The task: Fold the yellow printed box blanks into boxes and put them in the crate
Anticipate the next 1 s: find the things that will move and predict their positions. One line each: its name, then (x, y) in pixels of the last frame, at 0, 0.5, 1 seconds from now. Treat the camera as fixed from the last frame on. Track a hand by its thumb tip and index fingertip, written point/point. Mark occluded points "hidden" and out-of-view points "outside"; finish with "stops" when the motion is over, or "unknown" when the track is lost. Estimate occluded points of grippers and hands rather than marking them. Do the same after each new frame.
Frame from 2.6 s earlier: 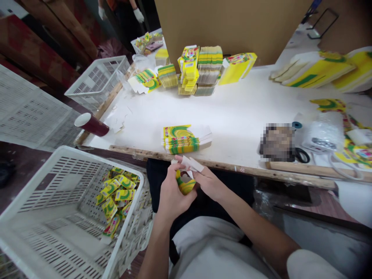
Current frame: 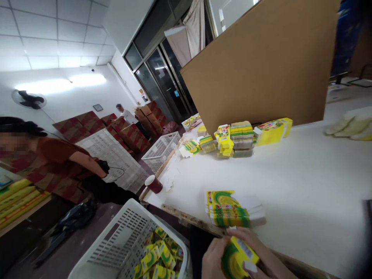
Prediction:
yellow printed box: (239, 258) (240, 267) (241, 276)
left hand: (252, 272)/(238, 242) (241, 276)/(232, 244) outside/(236, 256)
right hand: (246, 263)/(229, 233) outside/(232, 234) outside

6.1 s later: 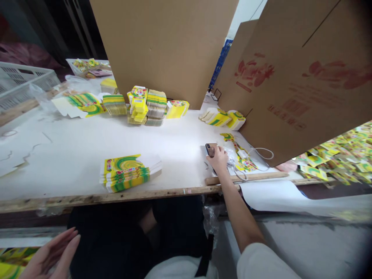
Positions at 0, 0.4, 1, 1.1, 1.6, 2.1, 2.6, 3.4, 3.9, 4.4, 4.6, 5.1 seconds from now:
yellow printed box: (127, 164) (127, 164) (128, 164) (128, 166) (82, 239) (111, 220) (115, 222) (119, 219) (135, 220) (143, 220) (135, 226) (130, 225)
right hand: (209, 156)/(212, 148) (207, 154)/(210, 146) (141, 172)/(134, 167) (143, 172)/(135, 167) (110, 251)/(106, 232) (124, 224)/(122, 216) (121, 233)/(116, 222) (141, 214)/(126, 214) (144, 216)/(148, 179) (136, 220)/(131, 200) (139, 230)/(118, 222) (144, 225)/(128, 226)

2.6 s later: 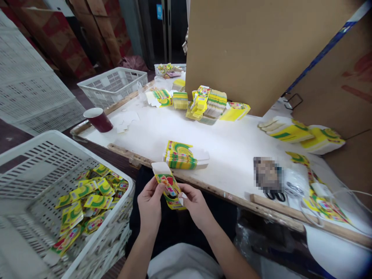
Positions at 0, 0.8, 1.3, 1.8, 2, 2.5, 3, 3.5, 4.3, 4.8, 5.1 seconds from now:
yellow printed box: (169, 187) (173, 186) (183, 193) (187, 197) (180, 198) (176, 195) (175, 190) hidden hidden hidden hidden
yellow printed box: (183, 150) (183, 150) (183, 150) (183, 150) (183, 150) (183, 150) (183, 150) (183, 150) (148, 184) (164, 179) (173, 183)
left hand: (164, 182)/(161, 172) (154, 183)/(148, 172) (185, 206)/(181, 184) (183, 208)/(185, 189) (182, 206)/(178, 182) (177, 204)/(176, 187) (175, 200)/(175, 181) (129, 184)/(112, 171) (137, 173)/(150, 175) (144, 178)/(143, 171) (173, 204)/(164, 170)
right hand: (176, 195)/(172, 186) (190, 190)/(180, 184) (193, 193)/(202, 166) (187, 193)/(183, 176) (184, 202)/(173, 187) (188, 201)/(177, 194) (181, 193)/(173, 181) (195, 157)/(189, 149) (156, 212)/(156, 190) (180, 184)/(173, 182) (177, 192)/(166, 194)

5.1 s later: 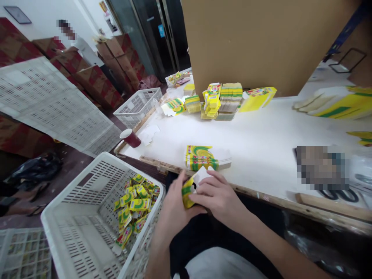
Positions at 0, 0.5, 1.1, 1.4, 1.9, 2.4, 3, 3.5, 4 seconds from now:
yellow printed box: (194, 187) (205, 194) (197, 196) (197, 189) (197, 192) (195, 193) (198, 192) (156, 187) (146, 202)
left hand: (199, 207)/(185, 174) (211, 206)/(202, 180) (204, 202)/(194, 182) (198, 199)/(191, 185) (199, 203)/(194, 186) (199, 204)/(193, 187) (200, 202)/(195, 186) (163, 196)/(150, 184) (185, 191)/(179, 179)
right hand: (199, 195)/(190, 197) (197, 189)/(192, 175) (205, 200)/(191, 184) (210, 192)/(200, 178) (210, 197)/(201, 197) (212, 198)/(198, 193) (207, 198)/(200, 180) (208, 175)/(203, 160) (215, 160)/(209, 151)

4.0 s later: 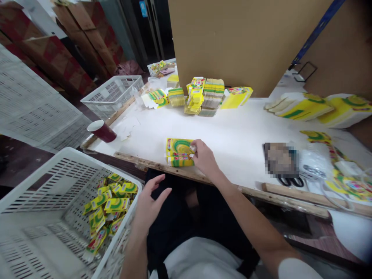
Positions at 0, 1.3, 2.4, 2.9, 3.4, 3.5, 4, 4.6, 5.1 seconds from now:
yellow printed box: (181, 146) (183, 174) (186, 195) (186, 204) (186, 204) (194, 198) (196, 200) (187, 193) (186, 193)
left hand: (165, 188)/(160, 176) (152, 198)/(145, 167) (191, 214)/(175, 176) (192, 199)/(174, 176) unknown
right hand: (197, 155)/(191, 146) (189, 193)/(191, 178) (200, 198)/(189, 204) (199, 186)/(190, 178) (199, 187)/(190, 178) (200, 188)/(192, 179) (196, 190)/(187, 179) (196, 195)/(188, 179) (192, 201)/(185, 192)

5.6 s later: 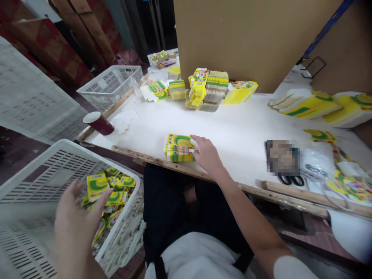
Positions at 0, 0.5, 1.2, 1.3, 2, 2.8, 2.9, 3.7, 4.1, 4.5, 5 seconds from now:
yellow printed box: (181, 141) (171, 152) (164, 186) (165, 187) (190, 197) (182, 186) (180, 188) (174, 190) (110, 200) stops
yellow printed box: hidden hidden (181, 144) (181, 144) (181, 144) (181, 144) (181, 144) (181, 144) (181, 144) (179, 146) (147, 192)
left hand: (114, 189)/(90, 174) (171, 191)/(164, 169) (158, 184)/(160, 181) (158, 184)/(160, 180) (190, 204)/(184, 180) (183, 195)/(175, 177) (182, 195)/(175, 179) (171, 198)/(167, 180) (125, 187)/(111, 179) (173, 190)/(171, 177) (144, 186)/(155, 178)
right hand: (197, 151)/(189, 139) (184, 166)/(184, 151) (177, 195)/(178, 192) (185, 191)/(183, 190) (187, 187)/(182, 173) (190, 190)/(183, 173) (188, 193)/(183, 173) (180, 202)/(177, 171) (193, 151)/(188, 141) (194, 151)/(191, 140) (161, 218)/(162, 199)

